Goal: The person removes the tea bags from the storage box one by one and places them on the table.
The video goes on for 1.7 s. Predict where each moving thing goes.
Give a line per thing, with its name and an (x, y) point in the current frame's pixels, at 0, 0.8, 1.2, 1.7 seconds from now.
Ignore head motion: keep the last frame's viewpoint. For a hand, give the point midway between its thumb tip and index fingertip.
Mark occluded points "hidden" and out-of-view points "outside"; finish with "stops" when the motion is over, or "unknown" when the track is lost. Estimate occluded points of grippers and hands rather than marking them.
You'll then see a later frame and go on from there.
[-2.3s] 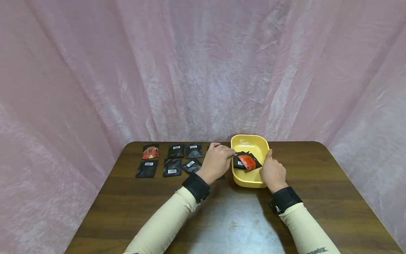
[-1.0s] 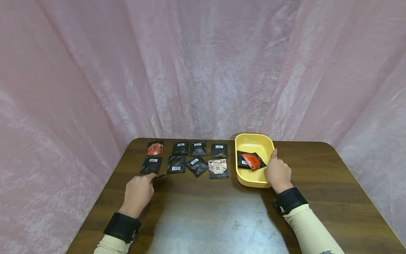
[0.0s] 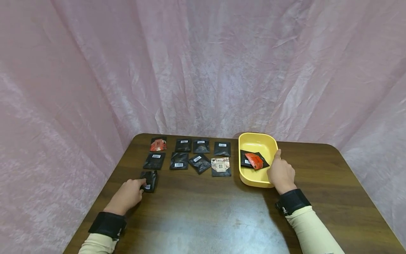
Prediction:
left hand: (143, 188) (144, 187) (158, 174) (210, 160)

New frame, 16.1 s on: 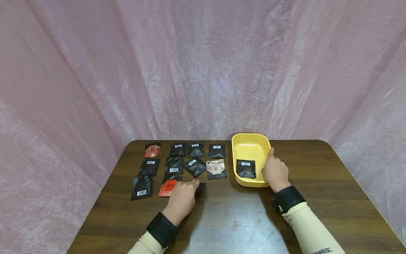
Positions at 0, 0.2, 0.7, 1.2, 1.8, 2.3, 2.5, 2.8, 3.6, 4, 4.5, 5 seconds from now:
left hand: (194, 187) (195, 189) (194, 192) (197, 192) (198, 193) (199, 193) (199, 193) (199, 191) (202, 176) (215, 173) (233, 169) (244, 166)

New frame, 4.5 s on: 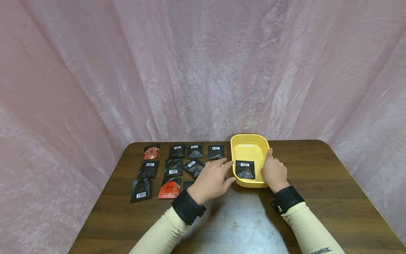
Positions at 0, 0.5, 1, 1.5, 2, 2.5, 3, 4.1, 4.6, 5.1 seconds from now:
black tea bag with barcode: (245, 169) (245, 169) (251, 170) (252, 171) (252, 169) (252, 164) (252, 164) (252, 164) (254, 161) (243, 165)
left hand: (232, 170) (243, 167) (249, 169) (247, 171) (246, 173) (247, 169) (247, 167) (246, 168) (248, 164) (237, 164)

